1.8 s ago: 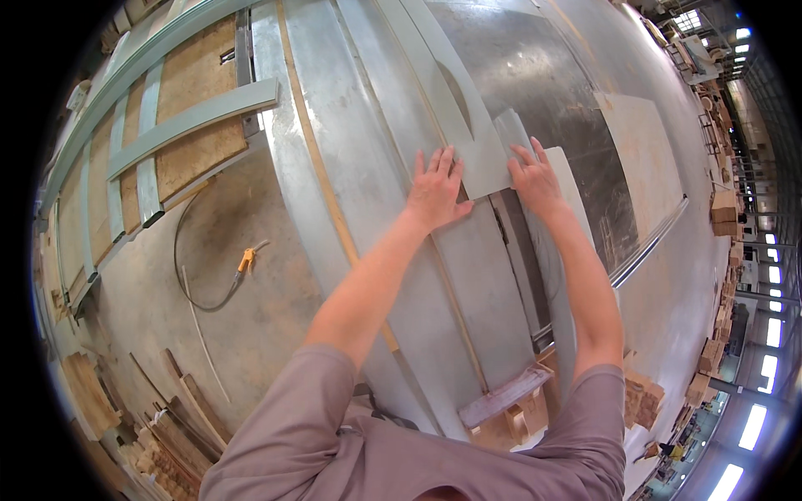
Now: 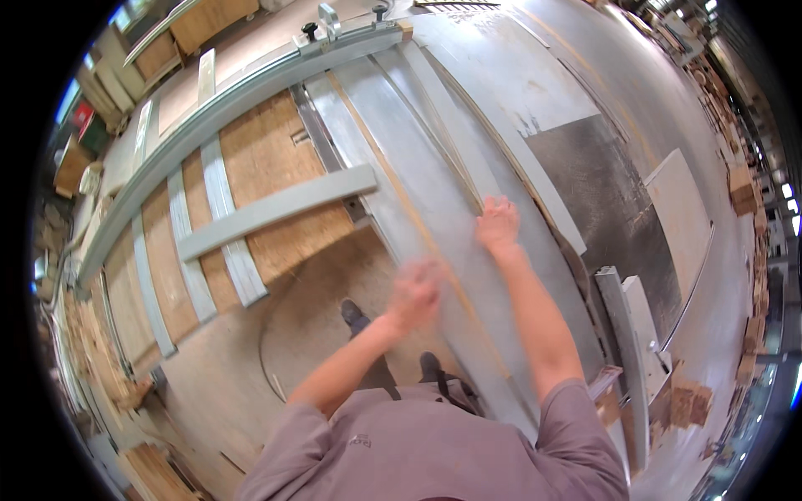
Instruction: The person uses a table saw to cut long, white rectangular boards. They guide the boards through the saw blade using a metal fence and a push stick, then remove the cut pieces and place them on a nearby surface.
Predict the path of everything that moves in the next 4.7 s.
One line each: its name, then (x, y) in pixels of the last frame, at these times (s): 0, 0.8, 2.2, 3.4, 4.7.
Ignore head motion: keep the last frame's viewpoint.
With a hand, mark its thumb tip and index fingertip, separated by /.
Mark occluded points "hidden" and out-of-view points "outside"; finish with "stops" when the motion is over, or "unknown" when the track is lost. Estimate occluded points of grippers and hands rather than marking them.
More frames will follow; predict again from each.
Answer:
long white board: (449, 123) (413, 133) stops
long white board: (520, 150) (524, 178) (450, 139) (432, 209) (432, 265)
sliding saw table with crosscut fence: (320, 138) (315, 146) (306, 161) (299, 176) (301, 228)
left hand: (431, 292)/(439, 274) (210, 123)/(198, 112) (216, 100)/(202, 107) (202, 115)/(189, 120) (189, 181)/(171, 171)
right hand: (482, 220)/(490, 202) (490, 156)/(504, 135) (457, 180)/(454, 149) (429, 226)/(425, 199) (446, 305)/(457, 284)

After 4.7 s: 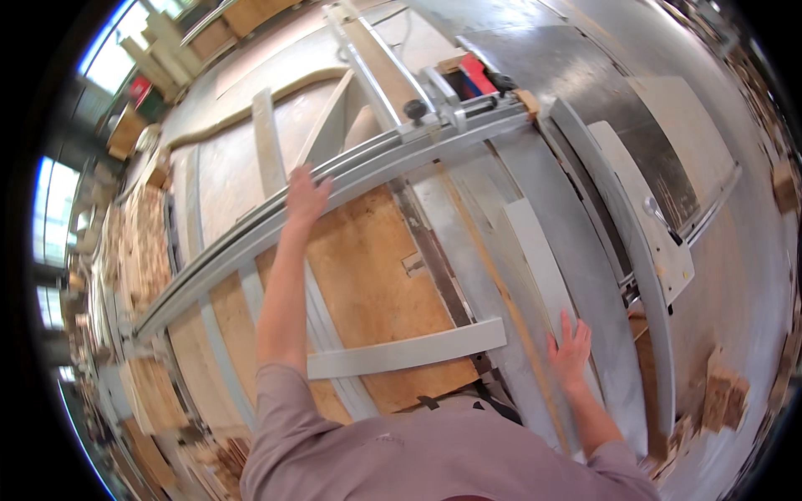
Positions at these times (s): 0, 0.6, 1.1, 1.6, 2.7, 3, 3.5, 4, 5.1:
short white board: (407, 352) (407, 352) (407, 352) (407, 352) (407, 352) (402, 397) (460, 286) (476, 212) (461, 213)
long white board: (508, 250) (508, 250) (508, 250) (508, 250) (502, 324) (517, 338) stops
long white board: (553, 294) (567, 339) (563, 333) (602, 338) (615, 330) stops
metal flip stop with black knob: (436, 106) (476, 140) (452, 150) (456, 155) (316, 237) (316, 237) (316, 237) (316, 237) (323, 234)
sliding saw table with crosscut fence: (429, 261) (445, 308) stops
left hand: (336, 183)/(318, 168) (473, 120)/(463, 91) (429, 143)/(421, 125) (429, 143)/(407, 143) (274, 276)/(261, 265) (355, 414)/(349, 384) (427, 318)/(421, 293) (450, 244)/(436, 228) (298, 232)/(284, 211)
right hand: (554, 340)/(569, 314) (562, 380)/(579, 357) (562, 376)/(578, 353) (588, 377)/(602, 354) (538, 398)/(545, 372) (470, 394)/(457, 377) (510, 275)/(498, 250) (521, 199)/(510, 187) (474, 222)/(472, 205)

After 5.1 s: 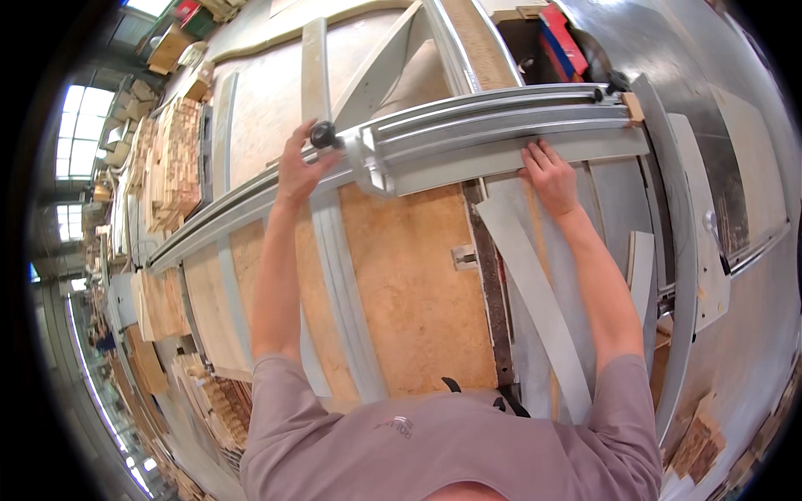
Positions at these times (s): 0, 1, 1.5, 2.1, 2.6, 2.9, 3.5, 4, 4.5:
short white board: (514, 157) (531, 153) (531, 156) (532, 148) (526, 147) (529, 149) (530, 150) (527, 159) (507, 158)
metal flip stop with black knob: (360, 155) (329, 172) (340, 172) (340, 172) (340, 172) (340, 172) (340, 172) (340, 172) (345, 166)
left hand: (334, 150)/(322, 126) (284, 199)/(269, 182) (352, 228)/(335, 208) (343, 188)/(346, 187) (335, 191)/(333, 188) (341, 192)/(336, 190) (340, 193)/(336, 190) (311, 210)/(306, 202) (319, 161)/(313, 147)
right hand: (526, 170)/(528, 152) (612, 149)/(628, 148) (572, 158)/(591, 147) (561, 159)/(565, 147) (557, 158)/(561, 146) (559, 158)/(562, 147) (561, 159)/(565, 149) (563, 159)/(567, 144) (574, 162)/(579, 145)

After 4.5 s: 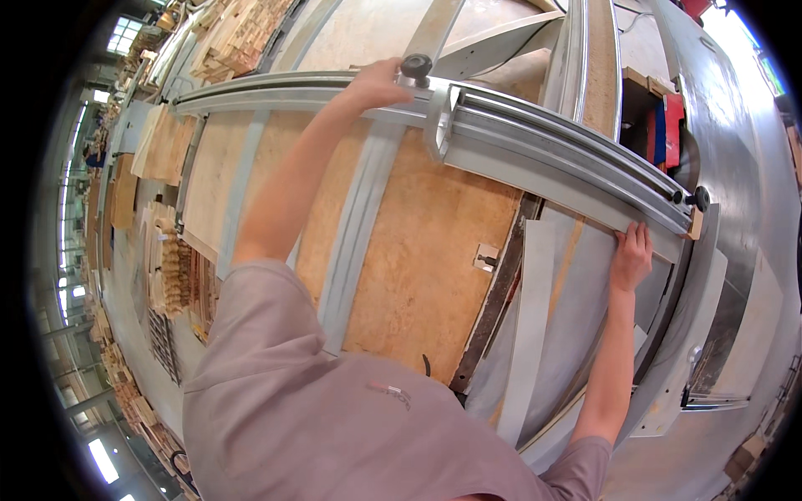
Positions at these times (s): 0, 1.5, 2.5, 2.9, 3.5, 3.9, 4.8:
short white board: (570, 194) (572, 195) (600, 202) (574, 201) (570, 195) (571, 193) (584, 202)
metal flip stop with black knob: (435, 109) (437, 109) (408, 104) (392, 114) (433, 109) (433, 109) (407, 113)
left hand: (407, 91)/(407, 75) (411, 76)/(420, 67) (377, 64)/(392, 42) (371, 60)/(372, 43) (397, 99)/(405, 80) (395, 95)/(404, 73) (373, 89)/(381, 82)
right hand: (620, 234)/(633, 223) (618, 235)/(631, 225) (609, 222)/(618, 215) (605, 226)/(618, 215) (617, 232)/(629, 222) (619, 231)/(630, 221) (603, 230)/(625, 220)

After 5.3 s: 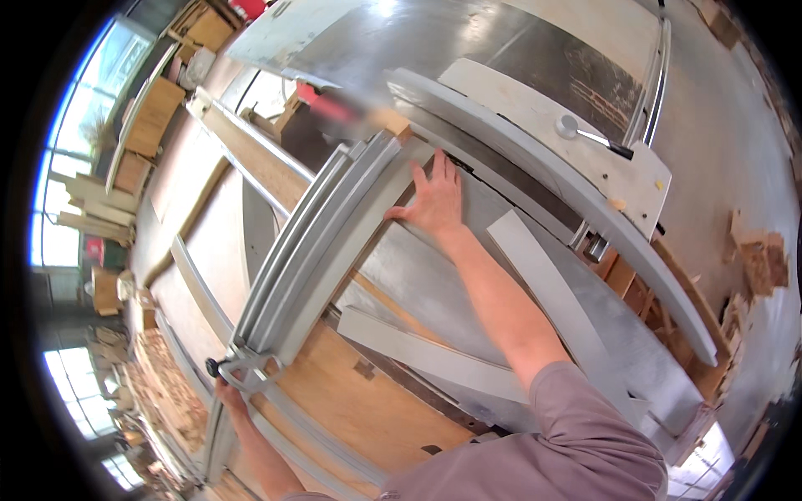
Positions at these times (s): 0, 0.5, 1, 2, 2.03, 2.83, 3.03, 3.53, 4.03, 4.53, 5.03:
short white board: (348, 245) (359, 240) (376, 237) (338, 266) (338, 265) (339, 265) (336, 268) (339, 269) (368, 255) (504, 360) (531, 384)
metal flip stop with black knob: (248, 371) (248, 372) (244, 377) (234, 389) (233, 390) (235, 387) (233, 390) (245, 369) stops
metal rip fence with white clamp base: (558, 153) (558, 153) (558, 153) (558, 153) (558, 153) (558, 153) (558, 153) (558, 153) (558, 153) (558, 153) (578, 168)
left hand: (235, 371)/(228, 365) (235, 373)/(225, 366) (236, 348)/(234, 344) (224, 353)/(222, 348) (223, 353)/(220, 349) (230, 359)/(219, 350) (229, 360)/(219, 357) (222, 346)/(224, 355) (188, 370)/(182, 365) (320, 397)/(309, 394) (532, 189)/(547, 162)
right hand: (388, 213)/(416, 163) (386, 215)/(411, 164) (357, 267)/(351, 251) (364, 252)/(356, 239) (364, 252)/(356, 239) (365, 253)/(354, 241) (363, 256)/(354, 244) (358, 283)/(344, 249) (376, 284)/(363, 253) (464, 379)/(470, 359) (670, 319)/(684, 301)

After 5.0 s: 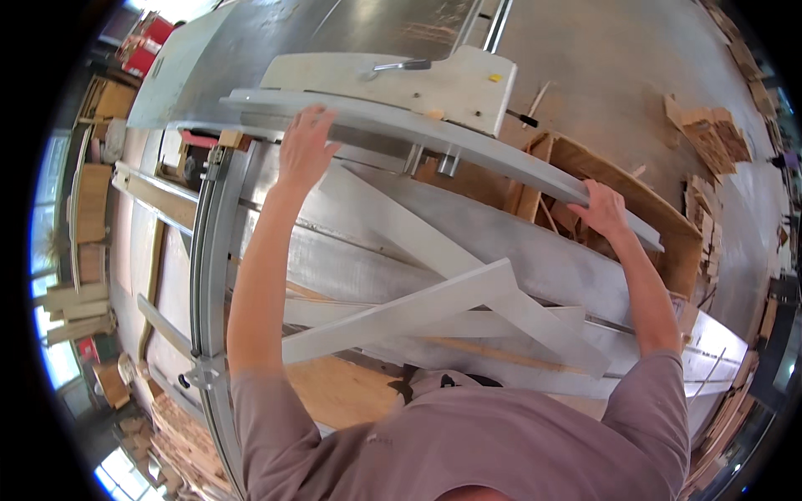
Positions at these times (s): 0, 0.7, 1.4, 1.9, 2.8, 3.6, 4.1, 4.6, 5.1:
short white board: (395, 316) (395, 316) (395, 316) (395, 316) (379, 333) (334, 407) (320, 418) (315, 426) (315, 426)
long white board: (445, 324) (445, 324) (445, 324) (445, 324) (445, 324) (445, 324) (369, 294) (312, 374) (292, 404)
long white board: (454, 263) (454, 263) (454, 263) (454, 263) (454, 263) (445, 296) (395, 361) stops
metal rip fence with white clamp base: (391, 100) (378, 98) (383, 85) (353, 110) (410, 93) stops
left hand: (334, 142)/(333, 114) (360, 114)/(352, 99) (329, 90)/(329, 77) (319, 101)/(326, 79) (346, 294)/(326, 262) (310, 451)/(295, 435) (298, 443)/(283, 430) (305, 373)/(312, 351) (259, 416)/(258, 400)
right hand: (572, 208)/(584, 185) (546, 213)/(552, 192) (549, 216)/(551, 196) (483, 140)/(482, 127) (487, 295)/(469, 264) (487, 288)/(496, 249) (488, 317)/(470, 288) (463, 376)/(444, 359) (419, 340)/(401, 331)

